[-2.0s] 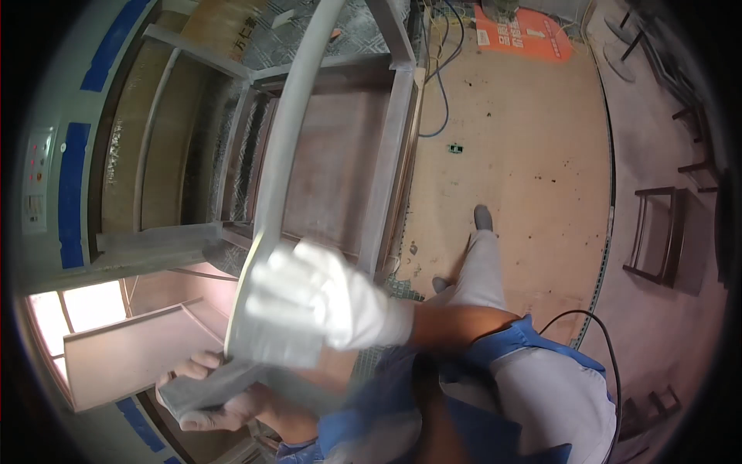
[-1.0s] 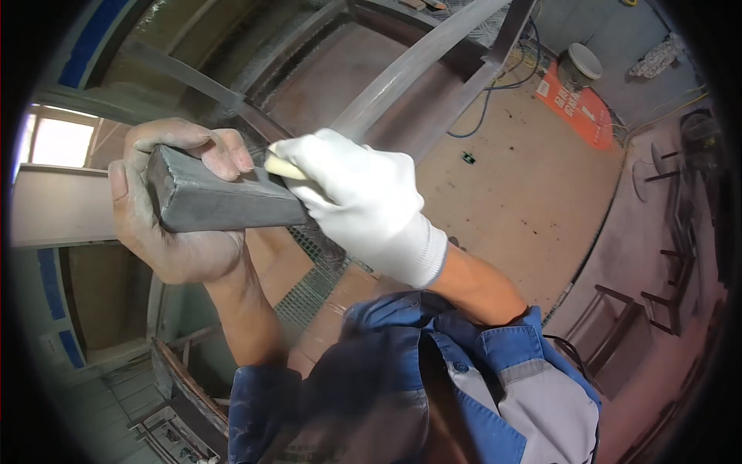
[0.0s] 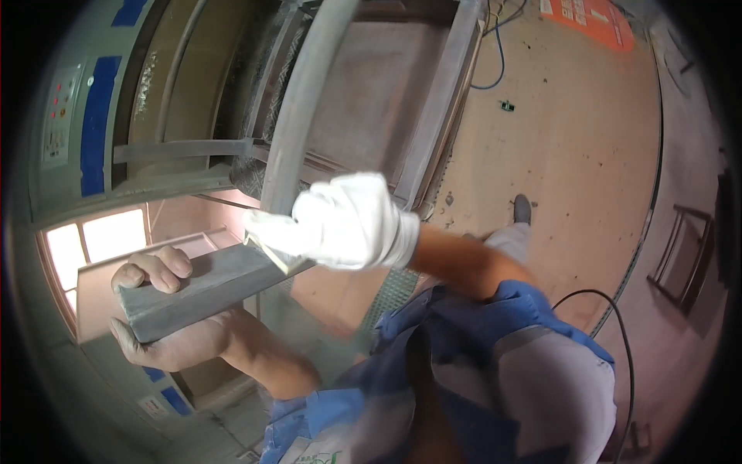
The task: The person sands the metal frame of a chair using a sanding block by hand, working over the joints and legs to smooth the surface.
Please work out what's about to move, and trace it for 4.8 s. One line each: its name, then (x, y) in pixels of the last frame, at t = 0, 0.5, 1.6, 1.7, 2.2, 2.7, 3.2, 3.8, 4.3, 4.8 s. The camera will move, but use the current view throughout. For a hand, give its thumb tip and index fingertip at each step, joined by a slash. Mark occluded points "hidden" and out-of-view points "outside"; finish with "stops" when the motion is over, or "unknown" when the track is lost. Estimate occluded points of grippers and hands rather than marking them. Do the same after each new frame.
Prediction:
large grey sanding sponge with yellow core: (270, 247) outside (327, 78) (328, 95) (237, 329) (361, 212) (237, 271) (288, 283) (254, 283) (297, 273)
grey-brown chair frame: (336, 110) (321, 114) (334, 102) (332, 76) (295, 79) (262, 92) (264, 84) (221, 123) (260, 110) (286, 109)
left hand: (113, 322)/(132, 271) (124, 310)/(138, 262) (135, 360)/(151, 320) (137, 360)/(153, 314) (135, 349)/(161, 303) (146, 351)/(132, 272) (164, 401)/(164, 332) (134, 366)/(158, 323) (124, 386)/(153, 335) (137, 393)/(163, 358)
right hand: (285, 203)/(268, 190) outside outside (338, 82)/(316, 58) (268, 329)/(210, 265) (387, 213)/(357, 201) (234, 253)/(229, 273) (288, 254)/(269, 271) (261, 255)/(252, 269) (265, 260)/(255, 272)

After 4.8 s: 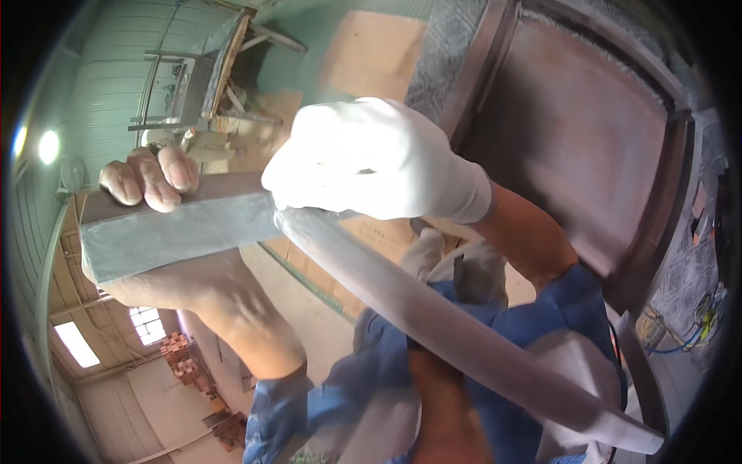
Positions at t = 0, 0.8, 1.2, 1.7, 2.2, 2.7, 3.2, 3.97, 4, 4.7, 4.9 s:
large grey sanding sponge with yellow core: (309, 231) (352, 269) (287, 243) (287, 257) (353, 232) (337, 247) (401, 248) (251, 233) (255, 222) (237, 284) (210, 242)
grey-brown chair frame: (545, 174) (546, 254) (529, 283) (513, 232) (511, 213) (503, 237) (513, 208) (506, 272) (507, 272) (480, 262) (494, 243)
left hand: (81, 229)/(123, 190) (83, 219)/(145, 180) (82, 217)/(138, 170) (97, 216)/(121, 185) (122, 220)/(186, 158) (124, 223)/(205, 126) (91, 202)/(163, 112) (124, 181)/(196, 116) (126, 181)/(198, 112) (115, 204)/(192, 52) (137, 162)/(201, 67)
right hand: (308, 196)/(289, 184) (353, 258)/(352, 243) (289, 216)/(280, 211) (295, 232)/(289, 229) (360, 203)/(358, 195) (350, 206)/(356, 198) (379, 239)/(396, 226) (283, 275)/(284, 246) (282, 258)/(282, 227) (245, 258)/(204, 221) (263, 249)/(221, 200)

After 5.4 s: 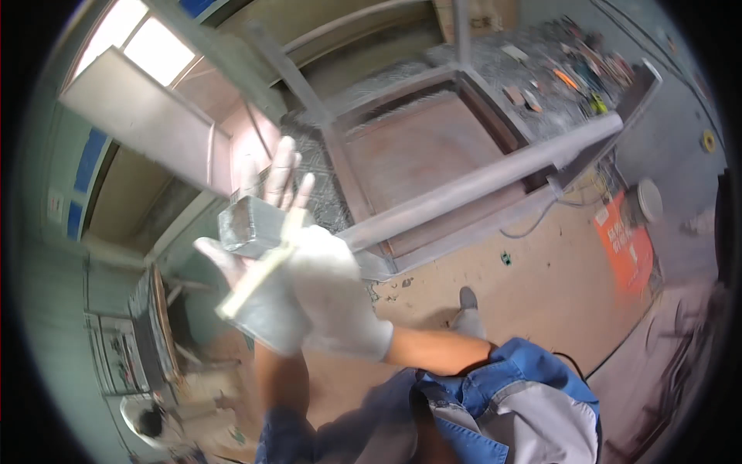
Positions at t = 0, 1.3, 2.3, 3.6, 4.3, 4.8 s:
large grey sanding sponge with yellow core: (269, 290) (339, 267) (377, 271) (483, 219) (493, 181) (505, 264)
grey-brown chair frame: (423, 162) (412, 186) (369, 193) (409, 149) (408, 149) (417, 148)
left hand: (187, 242)/(244, 152) (211, 322)/(215, 240) (292, 254)/(299, 240) (465, 242)/(455, 222) (472, 182)/(470, 189) (499, 256)/(487, 254)
right hand: (283, 309)/(267, 258) (365, 280)/(345, 263) (371, 279)/(375, 253) (485, 220)/(488, 205) (506, 163)/(507, 168) (527, 108)/(529, 103)

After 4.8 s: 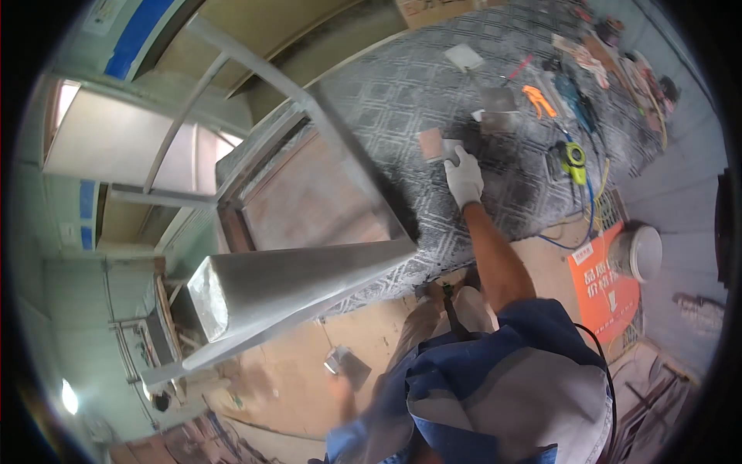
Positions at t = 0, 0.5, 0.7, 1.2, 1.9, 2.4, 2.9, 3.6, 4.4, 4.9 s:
large grey sanding sponge with yellow core: (348, 367) (291, 401) (245, 388) (150, 357) (159, 355) stops
small grey and orange sanding pad: (452, 151) (480, 180) (496, 252) (222, 363) (240, 365) (215, 372) hidden hidden (262, 329) (267, 323)
grey-brown chair frame: (301, 215) (301, 215) (301, 215) (279, 261) (284, 274) (276, 287) (269, 287) (265, 284) (258, 293) (270, 297)
left hand: (341, 361)/(335, 353) (276, 397)/(278, 394) (225, 382)/(234, 383) (142, 402)/(125, 360) (139, 380)/(133, 356) (155, 391)/(142, 373) (137, 387)/(126, 373) (138, 378)/(129, 359) (137, 376)/(130, 354) (136, 371)/(134, 351)
right hand: (448, 165)/(458, 152) (475, 157)/(470, 159) (495, 233)/(492, 228) (235, 370)/(220, 347) (238, 372)/(225, 356) (225, 368)/(219, 349) (252, 352)/(259, 334) (265, 338)/(274, 323) (259, 338)/(266, 323) (264, 335)/(270, 324)

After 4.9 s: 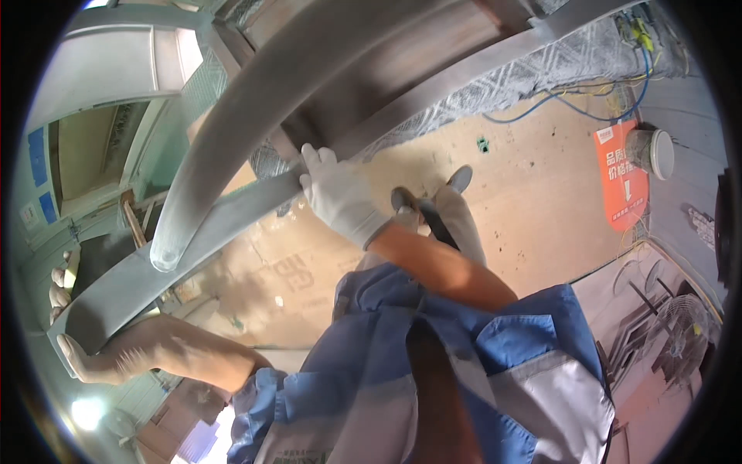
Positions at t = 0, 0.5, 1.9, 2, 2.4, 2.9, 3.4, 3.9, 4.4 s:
large grey sanding sponge with yellow core: (101, 261) (98, 252) (95, 245) (99, 258) (310, 315) (244, 215) (245, 221) (240, 250) (248, 244)
small grey and orange sanding pad: (301, 168) (314, 163) (242, 203) (303, 137) (333, 100) (370, 59) stops
grey-brown chair frame: (348, 75) (338, 70) (353, 45) (346, 38) (367, 32) (367, 32) (303, 89) (308, 77) (303, 72)
left hand: (64, 340)/(52, 286) (63, 333)/(52, 275) (64, 352)/(61, 299) (75, 357)/(76, 313) (247, 337)/(268, 308) (102, 441)/(66, 371) unknown
right hand: (305, 183)/(314, 161) (314, 183)/(317, 155) (261, 216)/(251, 172) (303, 139)/(309, 119) (342, 277)/(316, 246) (248, 220)/(231, 199) (233, 228)/(203, 218) (243, 252)/(215, 226) (232, 251)/(202, 236)

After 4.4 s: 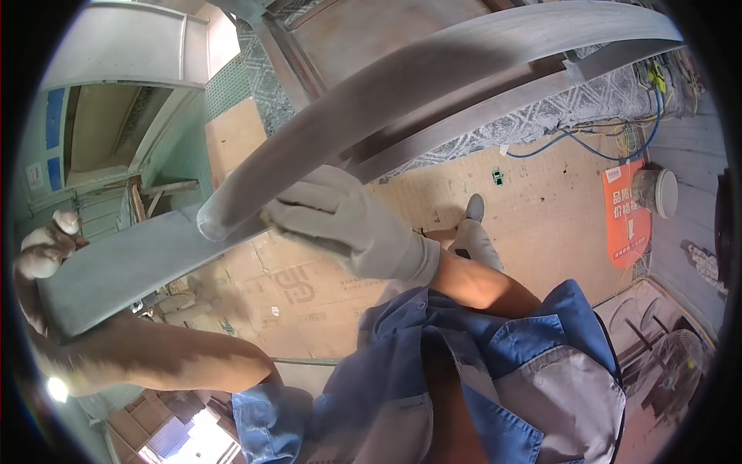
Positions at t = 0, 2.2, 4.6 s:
large grey sanding sponge with yellow core: (304, 235) (276, 224) (300, 204)
grey-brown chair frame: (388, 75) (453, 94) (417, 76)
right hand: (282, 242)/(255, 219) (341, 188)/(329, 160) (319, 221)/(303, 176)

